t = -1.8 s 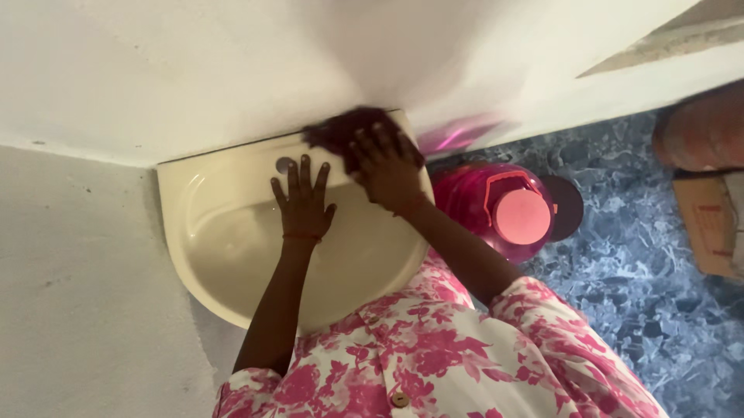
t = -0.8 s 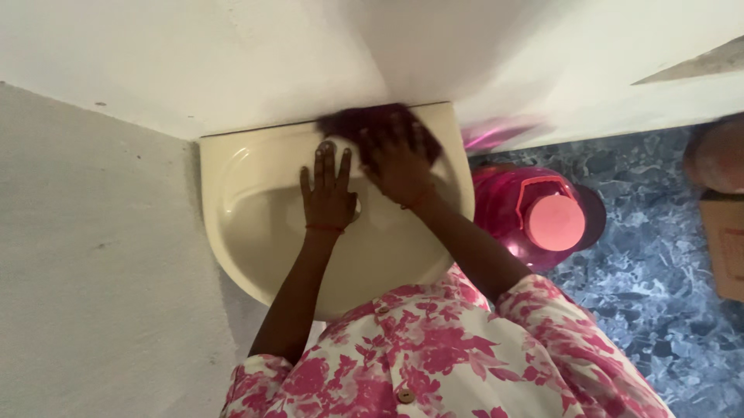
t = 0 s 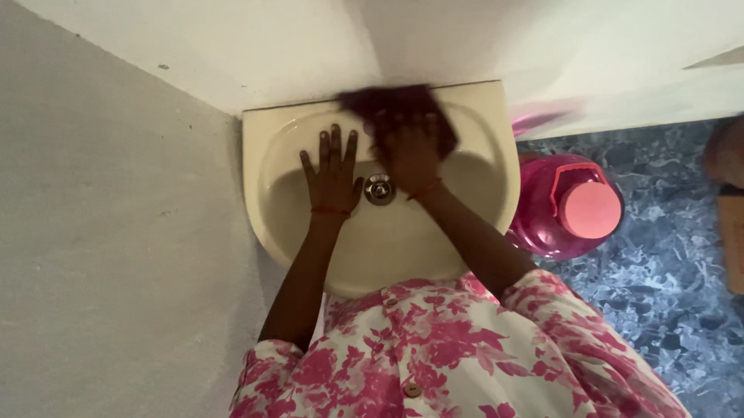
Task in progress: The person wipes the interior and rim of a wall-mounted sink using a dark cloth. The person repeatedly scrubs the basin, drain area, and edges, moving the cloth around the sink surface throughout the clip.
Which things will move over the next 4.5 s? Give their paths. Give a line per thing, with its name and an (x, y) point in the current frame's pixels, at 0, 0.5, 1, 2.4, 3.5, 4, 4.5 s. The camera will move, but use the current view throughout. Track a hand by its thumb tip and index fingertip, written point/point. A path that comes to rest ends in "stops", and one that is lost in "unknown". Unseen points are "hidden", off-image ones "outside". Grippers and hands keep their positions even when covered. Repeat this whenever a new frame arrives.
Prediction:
dark maroon cloth: (401, 118) (369, 124) (342, 128) (389, 125) (329, 138) (408, 122) (334, 131)
left hand: (363, 181)/(352, 134) (350, 183)/(338, 138) (337, 186)/(316, 143) (328, 195)/(296, 159) (331, 191)/(295, 160) (329, 195)/(306, 158) (327, 188)/(293, 156)
right hand: (372, 153)/(380, 114) (345, 162)/(352, 122) (327, 171)/(327, 129) (365, 154)/(378, 114) (318, 177)/(310, 143) (383, 146)/(397, 111) (324, 163)/(314, 130)

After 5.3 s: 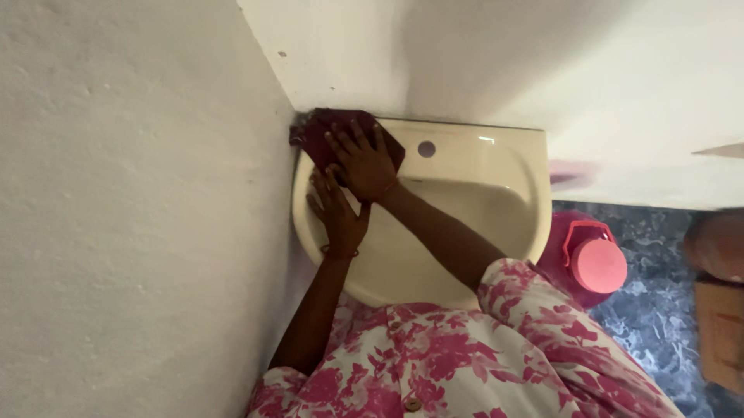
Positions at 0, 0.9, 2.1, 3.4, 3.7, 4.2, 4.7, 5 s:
dark maroon cloth: (346, 142) (390, 157) (511, 170) (534, 161) (539, 192) (543, 197) (545, 212) (547, 215)
left hand: (370, 198)/(326, 171) (370, 210)/(364, 173) (468, 210)/(472, 169) (535, 230)/(516, 193) (532, 264)/(512, 222) (527, 270)/(516, 233) (522, 282)/(515, 244) (519, 276)/(515, 245)
right hand: (332, 170)/(329, 138) (387, 190)/(382, 157) (528, 196)/(527, 171) (520, 165)/(531, 136) (523, 205)/(532, 172) (529, 212)/(544, 182) (531, 226)/(550, 197) (534, 228)/(556, 198)

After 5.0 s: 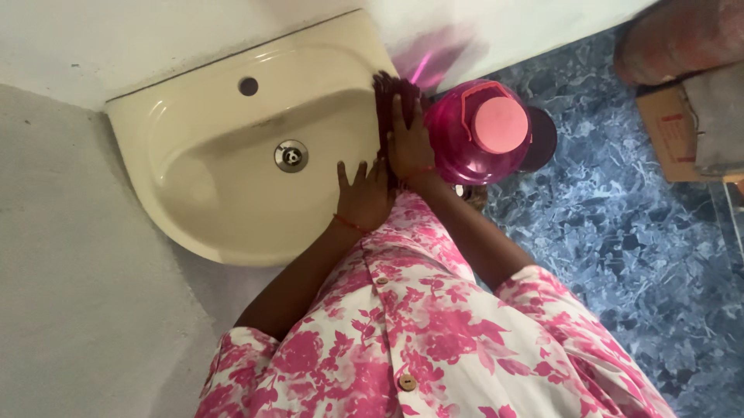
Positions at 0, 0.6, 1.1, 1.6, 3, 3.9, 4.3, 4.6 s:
dark maroon cloth: (398, 114) (399, 141) (373, 190) (318, 232) (223, 248) (206, 246) (144, 243) (106, 223)
left hand: (394, 190)/(381, 159) (386, 210)/(369, 186) (346, 248)/(327, 217) (291, 255)/(276, 231) (227, 268)/(193, 261) (240, 251)/(203, 227) (193, 262)/(141, 257) (151, 248)/(101, 241)
right hand: (391, 132)/(398, 92) (366, 172)/(372, 167) (342, 233)/(341, 207) (310, 267)/(293, 225) (236, 269)/(196, 252) (243, 257)/(222, 239) (188, 278)/(152, 262) (122, 250)/(86, 223)

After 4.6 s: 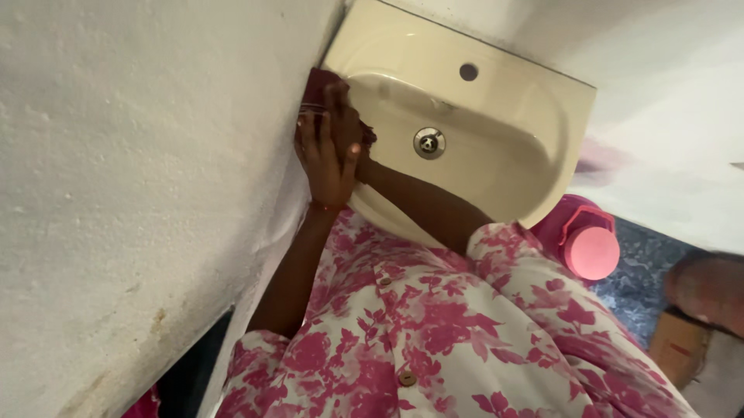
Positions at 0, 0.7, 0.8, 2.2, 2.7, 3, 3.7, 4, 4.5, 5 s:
dark maroon cloth: (330, 107) (425, 175) (426, 174) (402, 179) (364, 124) (390, 199) (372, 202) (438, 199) (362, 188) (439, 156)
left hand: (356, 149)/(324, 117) (372, 160)/(345, 129) (375, 160)/(344, 128) (372, 174)/(368, 136) (362, 149)/(336, 121) (345, 143)/(322, 115) (352, 149)/(340, 122) (355, 151)/(344, 128) (360, 157)/(348, 125) (369, 176)/(356, 143)
right hand: (309, 133)/(308, 95) (430, 195)/(424, 163) (420, 197)/(412, 168) (391, 199)/(370, 167) (352, 157)/(335, 120) (379, 210)/(360, 192) (349, 195)/(335, 169) (383, 182)/(376, 152) (327, 172)/(315, 140) (426, 163)/(419, 136)

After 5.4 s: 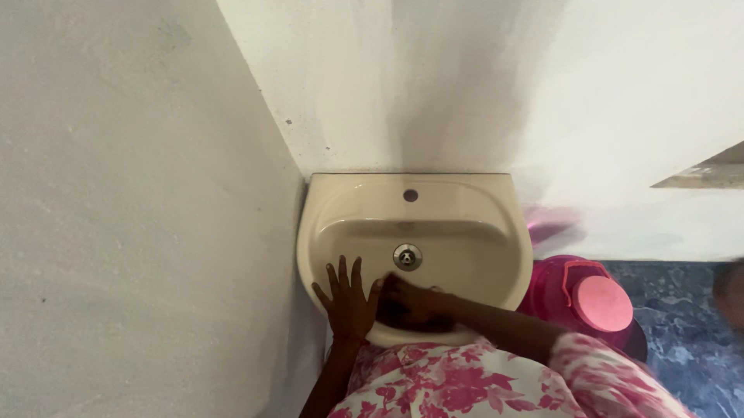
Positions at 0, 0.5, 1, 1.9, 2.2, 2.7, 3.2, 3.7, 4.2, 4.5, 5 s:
dark maroon cloth: (407, 309) (350, 246) (469, 275) (457, 271) (415, 314) (418, 276) (420, 290) (422, 284) (389, 320) (365, 268) (467, 290)
left hand: (379, 281)/(356, 259) (377, 284)/(350, 262) (382, 293)/(363, 272) (381, 304)/(360, 288) (382, 295)/(363, 284) (380, 296)/(361, 283) (379, 299)/(360, 285) (381, 301)/(363, 285) (383, 290)/(362, 269) stops
right hand: (401, 295)/(389, 276) (345, 268)/(328, 255) (460, 282)/(453, 256) (419, 285)/(415, 258) (398, 312)/(394, 294) (405, 286)/(406, 264) (403, 286)/(407, 259) (398, 293)/(409, 262) (364, 315)/(349, 289) (363, 274)/(355, 242) (462, 279)/(469, 270)

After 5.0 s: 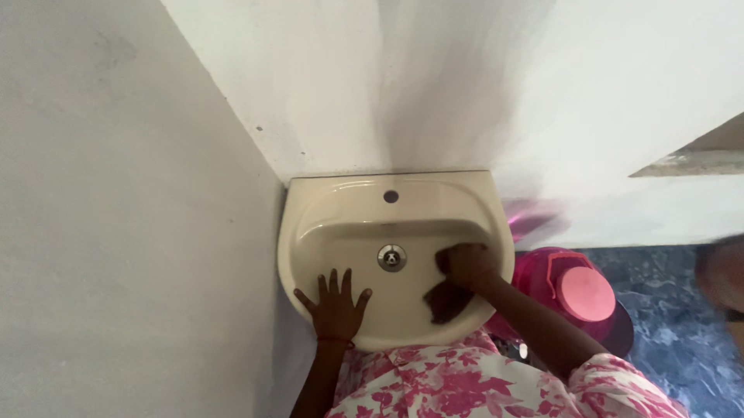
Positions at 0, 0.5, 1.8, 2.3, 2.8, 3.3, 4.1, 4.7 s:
dark maroon cloth: (455, 281) (372, 303) (445, 212) (329, 229) (385, 216) (462, 219) (326, 213) (461, 216)
left hand: (368, 290)/(346, 269) (361, 286)/(329, 263) (373, 299)/(353, 281) (373, 295)/(351, 272) (372, 291)/(352, 269) (350, 258)/(324, 232) (334, 232)/(301, 218) (342, 234)/(315, 215)
right hand: (450, 271)/(456, 261) (352, 299)/(337, 281) (442, 228)/(428, 198) (328, 247)/(308, 241) (385, 231)/(362, 210) (460, 236)/(456, 197) (329, 239)/(307, 216) (464, 210)/(463, 181)

